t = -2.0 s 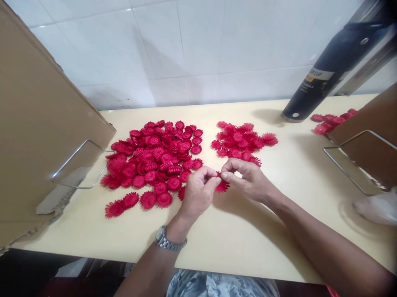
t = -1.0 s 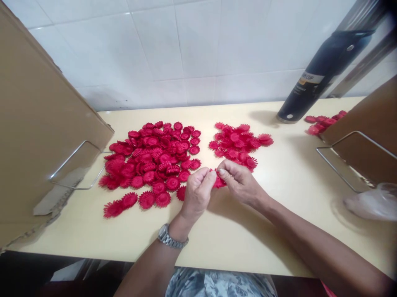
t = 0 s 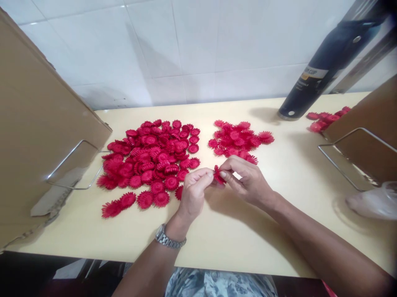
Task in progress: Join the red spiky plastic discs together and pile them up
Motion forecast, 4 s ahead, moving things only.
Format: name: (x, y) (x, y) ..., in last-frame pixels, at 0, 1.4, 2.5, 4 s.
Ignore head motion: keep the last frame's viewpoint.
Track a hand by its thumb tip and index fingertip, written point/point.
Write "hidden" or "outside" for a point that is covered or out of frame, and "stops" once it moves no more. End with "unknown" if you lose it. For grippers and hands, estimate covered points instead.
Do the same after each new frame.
left hand: (214, 173)/(220, 182) (216, 175)/(216, 183) (215, 176)/(220, 184) (204, 173)/(209, 182)

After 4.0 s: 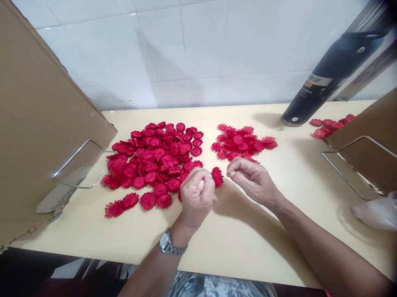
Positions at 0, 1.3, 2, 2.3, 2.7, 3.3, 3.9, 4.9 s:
red spiky plastic disc stack: (216, 177) (222, 176) (221, 175) (222, 177) (224, 177) (226, 178) (216, 178) (214, 177)
left hand: (208, 177)/(213, 185) (211, 176)/(217, 184) (215, 180)/(221, 185) (217, 182)/(223, 186) (218, 181)/(224, 186) (222, 178)/(223, 179) (210, 173)/(212, 177) (215, 168)/(214, 173)
right hand: (230, 175)/(232, 179) (229, 173)/(232, 176) (226, 177)/(224, 177) (226, 178)/(226, 180) (224, 178)/(225, 180) (220, 180)/(231, 186) (225, 175)/(228, 181) (229, 171)/(234, 168)

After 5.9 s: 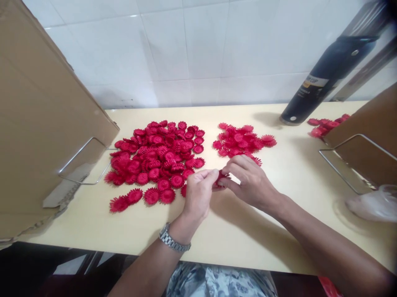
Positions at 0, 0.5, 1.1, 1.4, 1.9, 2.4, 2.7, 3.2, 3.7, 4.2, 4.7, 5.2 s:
red spiky plastic disc stack: (220, 178) (218, 177) (221, 175) (224, 176) (224, 178) (223, 175) (227, 176) (229, 177) (224, 183) (224, 186) (225, 182) (228, 187)
left hand: (221, 169)/(226, 173) (223, 182)/(219, 164) (222, 175)/(218, 179) (222, 177)/(223, 181) (223, 179)/(224, 185) (222, 183)/(227, 184) (224, 189)/(234, 187) (226, 184)/(229, 180) (226, 180)/(221, 190) (222, 177)/(219, 195) (228, 184)/(226, 192) (225, 187)/(221, 196)
right hand: (222, 175)/(223, 179) (224, 176)/(225, 180) (226, 182)/(222, 181) (226, 178)/(231, 184) (228, 181)/(233, 186) (229, 177)/(236, 180) (233, 179)/(232, 189) (232, 183)/(232, 189) (228, 186)/(227, 188) (226, 186)/(229, 185) (231, 183)/(228, 186) (241, 173)/(241, 181)

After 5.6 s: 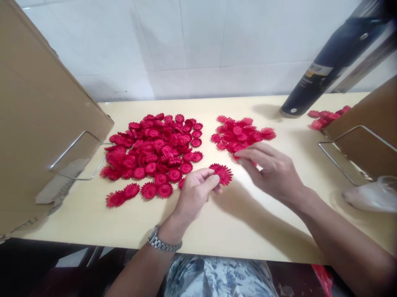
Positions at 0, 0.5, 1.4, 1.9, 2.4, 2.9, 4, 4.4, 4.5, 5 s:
red spiky plastic disc stack: (223, 175) (219, 182) (223, 182) (225, 181) (215, 174) (218, 177) (222, 180) (223, 182) (222, 182) (219, 178)
left hand: (221, 177)/(223, 182) (221, 176)/(220, 183) (222, 177)/(219, 191) (223, 185)/(219, 196) (212, 179)/(214, 186) (224, 179)/(225, 181) (220, 179)/(221, 190) (220, 182)/(219, 191) (221, 183)/(219, 191) (217, 178)/(215, 184)
right hand: (241, 159)/(237, 160) (223, 184)/(221, 180) (223, 181)/(223, 185) (230, 180)/(230, 187) (257, 154)/(253, 153) (226, 174)/(226, 178) (226, 178)/(226, 185) (227, 179)/(226, 185) (227, 179)/(226, 185) (331, 175)/(338, 158)

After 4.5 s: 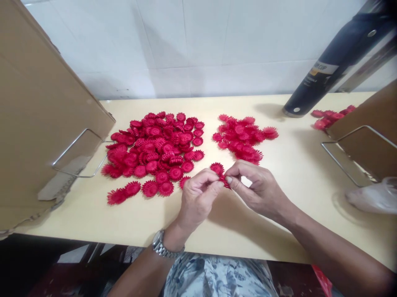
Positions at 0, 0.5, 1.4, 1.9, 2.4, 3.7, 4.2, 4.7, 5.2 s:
red spiky plastic disc stack: (225, 181) (222, 177) (235, 174) (225, 174) (232, 176) (229, 174) (222, 168) (226, 176) (229, 177)
left hand: (224, 182)/(222, 190) (220, 176)/(218, 183) (232, 176)/(230, 180) (224, 173)/(222, 175) (228, 175)/(229, 182) (225, 169)/(228, 174) (224, 169)/(221, 171) (230, 175)/(227, 177) (224, 176)/(225, 184)
right hand: (230, 178)/(229, 184) (338, 175)/(347, 159) (308, 178)/(302, 178) (234, 184)/(223, 173) (234, 175)/(229, 166) (230, 165)/(234, 180) (231, 167)/(227, 162) (232, 173)/(227, 175) (234, 173)/(232, 182)

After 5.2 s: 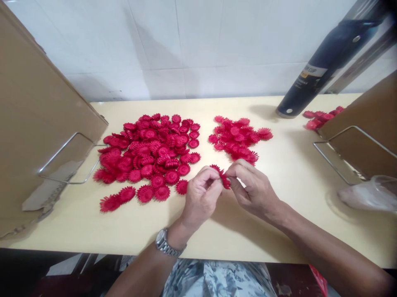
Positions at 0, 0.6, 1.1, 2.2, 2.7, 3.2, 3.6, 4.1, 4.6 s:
left hand: (220, 180)/(221, 188) (223, 178)/(219, 172) (218, 175)/(217, 184) (222, 180)/(219, 183) (218, 177)/(219, 178) (219, 180)/(220, 185) (218, 182)/(216, 192) (216, 183)/(214, 192) (219, 181)/(218, 185)
right hand: (230, 176)/(228, 185) (229, 172)/(228, 176) (220, 176)/(221, 183) (223, 177)/(223, 183) (227, 174)/(225, 181) (227, 177)/(221, 179) (231, 179)/(226, 184) (234, 180)/(231, 186) (223, 185)/(225, 185)

